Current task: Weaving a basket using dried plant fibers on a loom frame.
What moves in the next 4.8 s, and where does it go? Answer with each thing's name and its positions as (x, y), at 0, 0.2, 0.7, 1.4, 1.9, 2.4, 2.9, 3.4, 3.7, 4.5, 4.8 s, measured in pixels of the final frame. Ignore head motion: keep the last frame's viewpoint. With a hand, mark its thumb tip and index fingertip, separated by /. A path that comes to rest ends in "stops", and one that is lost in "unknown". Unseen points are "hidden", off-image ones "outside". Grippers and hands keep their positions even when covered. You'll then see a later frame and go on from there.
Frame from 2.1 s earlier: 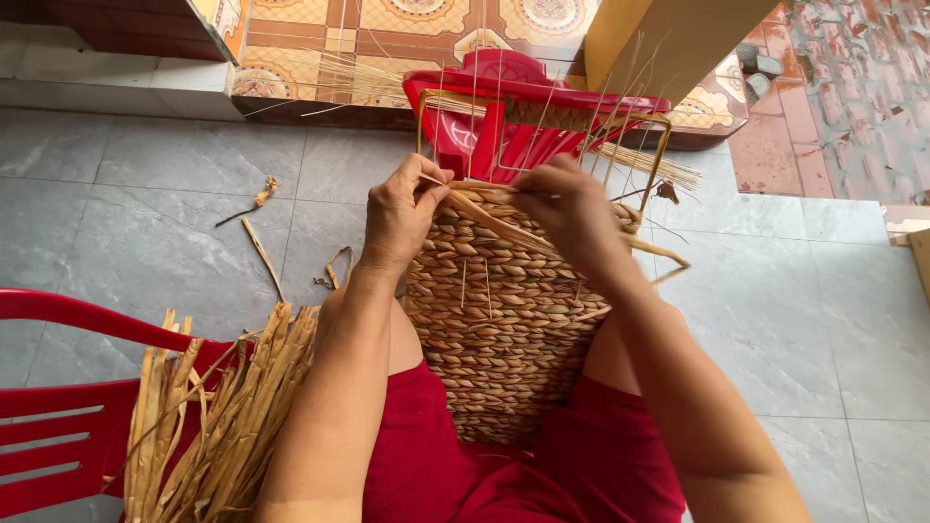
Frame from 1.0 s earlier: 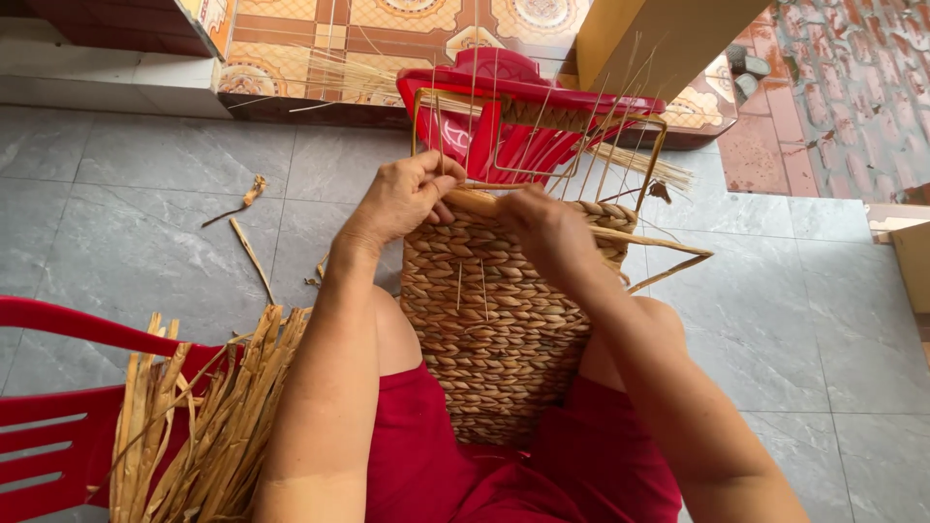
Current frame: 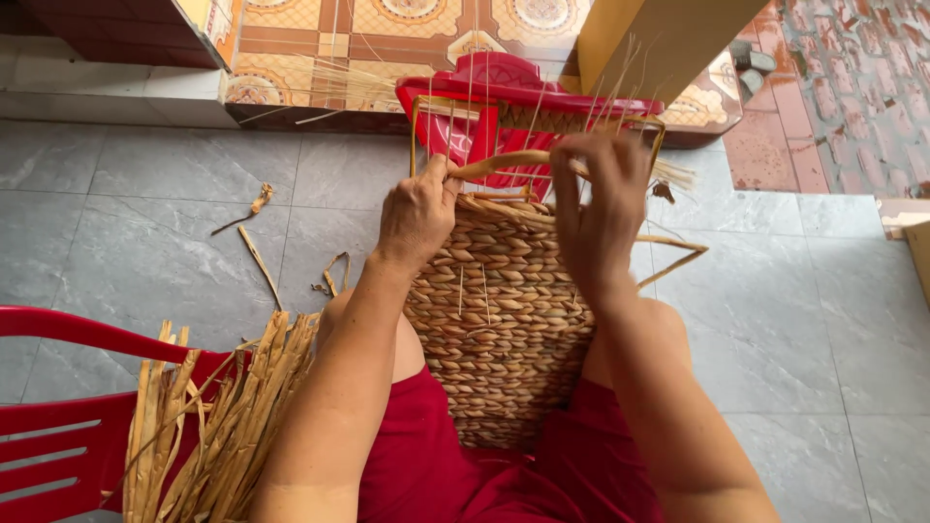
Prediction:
long dried fiber strand: (530, 157) (550, 177) (579, 210) (609, 228) (629, 213) (598, 166) (610, 215) (616, 248) (564, 255) (575, 174) (577, 180)
bent dried fiber strand: (632, 238) (624, 238) (556, 255) (543, 253) (597, 254) (590, 174) (585, 235) (638, 250) (623, 238) (632, 263) (565, 265)
left hand: (459, 177)/(450, 179) (453, 180)/(451, 174) (462, 190)/(464, 185) (467, 172)/(457, 153) (489, 201)/(492, 193) (470, 183)/(473, 174) (489, 188)/(496, 183) (457, 178)/(454, 172) (505, 178)/(508, 174) (500, 187)/(499, 186) (508, 196)/(501, 194)
right hand: (537, 164)/(547, 163) (493, 185)/(490, 187) (527, 210)/(510, 209) (512, 226)/(533, 201) (517, 199)/(528, 202) (489, 177)/(488, 152) (534, 194)/(540, 151) (536, 211)/(543, 207) (512, 241)/(523, 242) (509, 197)/(516, 167) (547, 190)/(531, 185)

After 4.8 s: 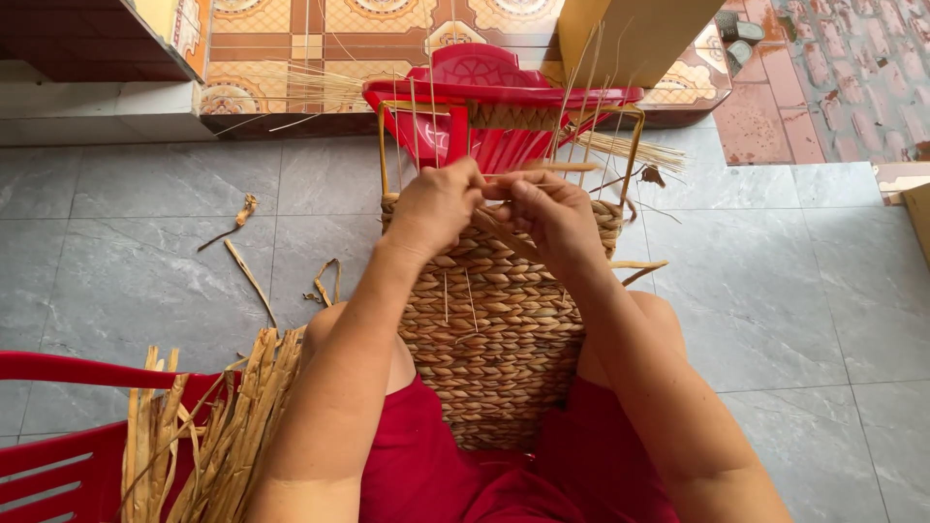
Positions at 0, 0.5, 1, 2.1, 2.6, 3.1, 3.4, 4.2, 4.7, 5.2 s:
long dried fiber strand: (552, 170) (569, 211) (564, 213) (541, 211) (594, 147) (584, 135) (402, 141) (382, 156) (385, 173) (387, 156)
bent dried fiber strand: (545, 259) (526, 235) (528, 239) (600, 157) (529, 245) (579, 264) (531, 224) (531, 237) (527, 240) (530, 248)
left hand: (485, 191)/(478, 189) (463, 161)/(473, 168) (490, 186)/(484, 189) (496, 182)/(485, 185) (494, 204)/(484, 205) (498, 204)/(486, 178) (499, 198)/(493, 197) (495, 193)/(492, 181) (497, 198)/(496, 174) (492, 197)/(490, 179)
right hand: (521, 183)/(505, 179) (541, 208)/(567, 210) (546, 210)/(567, 214) (543, 215)/(547, 206) (536, 193)/(559, 177) (511, 197)/(513, 183) (519, 178)/(529, 170) (524, 177)/(533, 173) (519, 176)/(536, 176) (511, 179)/(530, 168)

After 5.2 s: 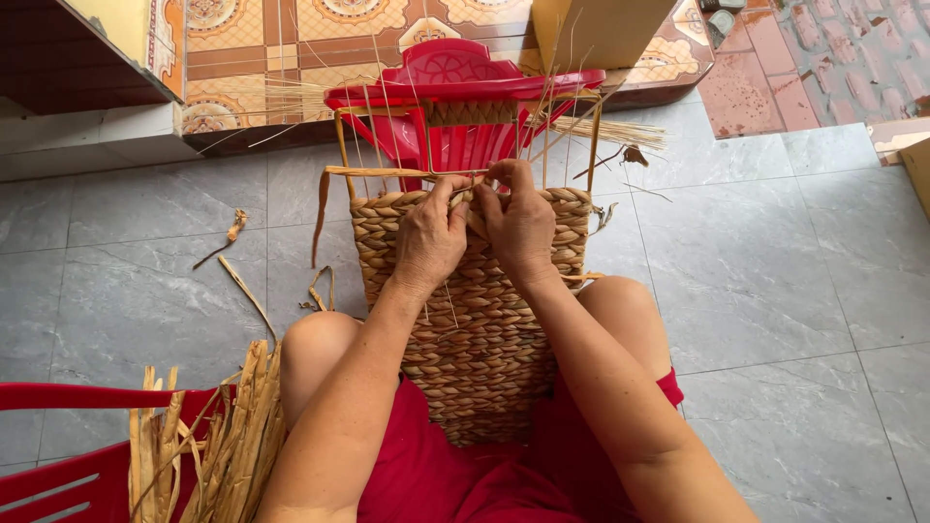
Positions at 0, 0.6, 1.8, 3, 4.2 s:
long dried fiber strand: (356, 171) (353, 182) (605, 195) (621, 226) (609, 250)
bent dried fiber strand: (509, 250) (509, 251) (515, 251) (518, 254) (529, 254)
left hand: (466, 203)/(463, 185) (468, 200)/(457, 191) (447, 184)/(452, 183) (470, 208)/(468, 194) (463, 199)/(496, 190)
right hand: (482, 183)/(500, 171) (527, 190)/(536, 181) (690, 184)/(672, 181) (726, 222)/(742, 209) (685, 210)/(671, 221)

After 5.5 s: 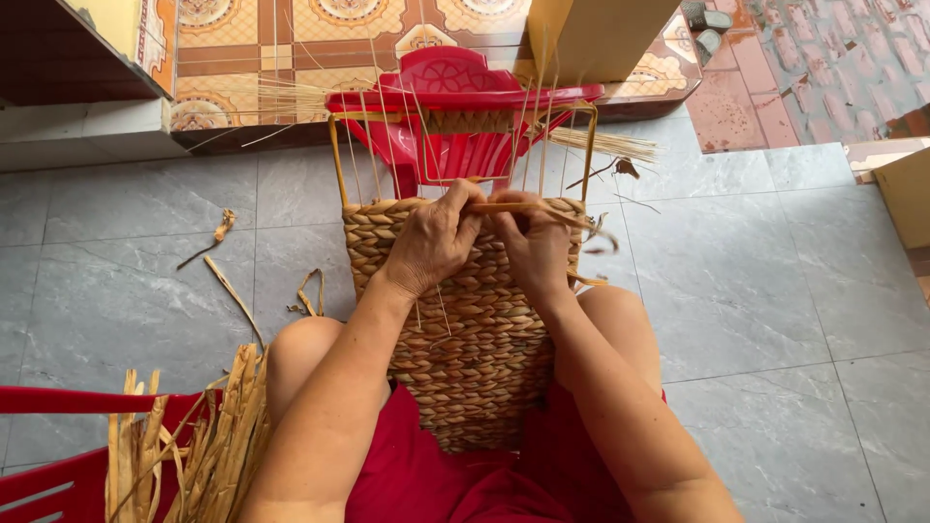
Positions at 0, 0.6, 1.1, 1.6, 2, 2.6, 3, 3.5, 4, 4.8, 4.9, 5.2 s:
long dried fiber strand: (545, 209) (587, 204) (566, 208) (581, 206) (582, 219) (536, 230) (544, 244) (555, 245) (544, 236) (568, 163) (596, 115) (575, 178)
bent dried fiber strand: (538, 261) (530, 254) (532, 254) (515, 240) (565, 151) (552, 157) (564, 144) (556, 218) (556, 216) (544, 216) (533, 226) (543, 228)
left hand: (483, 209)/(476, 201) (491, 195)/(488, 200) (494, 199)/(501, 190) (488, 185)/(485, 184) (502, 190)/(488, 192) (491, 192)/(496, 186) (498, 187)/(498, 187) (517, 195)/(522, 199) (502, 187)/(502, 171) (511, 196)/(505, 172) (510, 192)/(507, 170) (517, 181)/(510, 180)
right hand: (497, 209)/(496, 197) (523, 205)/(510, 177) (539, 210)/(552, 204) (519, 254)/(527, 244) (530, 197)/(521, 189) (556, 182)/(552, 183) (593, 165)/(587, 166) (554, 227)/(559, 217) (541, 249)/(552, 247) (525, 193)/(525, 169) (548, 169)/(547, 163) (594, 197)/(589, 200)

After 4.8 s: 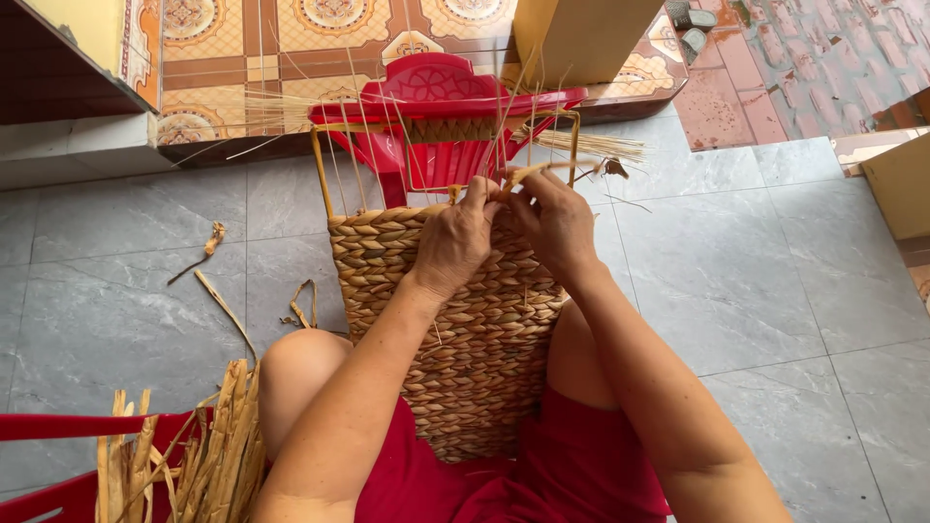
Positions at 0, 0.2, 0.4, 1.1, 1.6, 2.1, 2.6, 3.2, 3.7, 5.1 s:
long dried fiber strand: (552, 167) (578, 119) (560, 182) (561, 209) (579, 235) (568, 167) (581, 194) (578, 206) (567, 205) (568, 244)
bent dried fiber strand: (530, 221) (520, 231) (530, 232) (547, 241) (550, 216) (551, 220) (556, 242) (556, 247) (590, 150) (593, 188)
left hand: (497, 202)/(489, 178) (495, 198)/(491, 177) (503, 187)/(496, 185) (499, 181)/(492, 174) (531, 221)/(529, 193) (520, 201)/(520, 188) (528, 199)/(529, 193) (530, 194)/(516, 165) (530, 178)/(521, 185) (533, 181)/(535, 176)
right hand: (511, 199)/(510, 175) (532, 174)/(532, 168) (580, 200)/(575, 203) (557, 210)/(585, 222) (580, 216)/(582, 212) (548, 170)/(539, 146) (581, 197)/(590, 160) (562, 233)/(580, 223) (574, 172)/(576, 164) (574, 193)/(571, 194)

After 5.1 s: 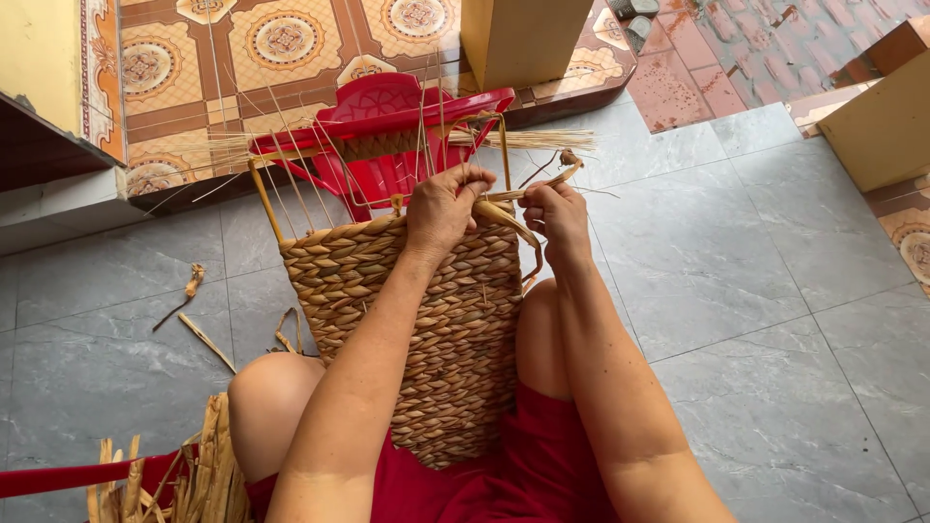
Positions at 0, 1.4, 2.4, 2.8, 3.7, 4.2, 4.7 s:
long dried fiber strand: (530, 240) (549, 139) (565, 173) (580, 172) (412, 218) (465, 282) (462, 289)
bent dried fiber strand: (549, 182) (517, 202) (538, 215) (535, 214) (510, 188) (471, 148) (450, 235)
left hand: (487, 182)/(490, 177) (499, 181)/(501, 192) (507, 203)/(511, 183) (510, 201)/(512, 179) (500, 178)/(501, 176) (487, 172)/(476, 160) (434, 241)/(423, 231)
right hand: (533, 189)/(531, 190) (514, 179)/(502, 157) (594, 162)/(585, 155) (632, 162)/(600, 152) (503, 186)/(509, 174) (503, 189)/(491, 175) (500, 188)/(502, 164)

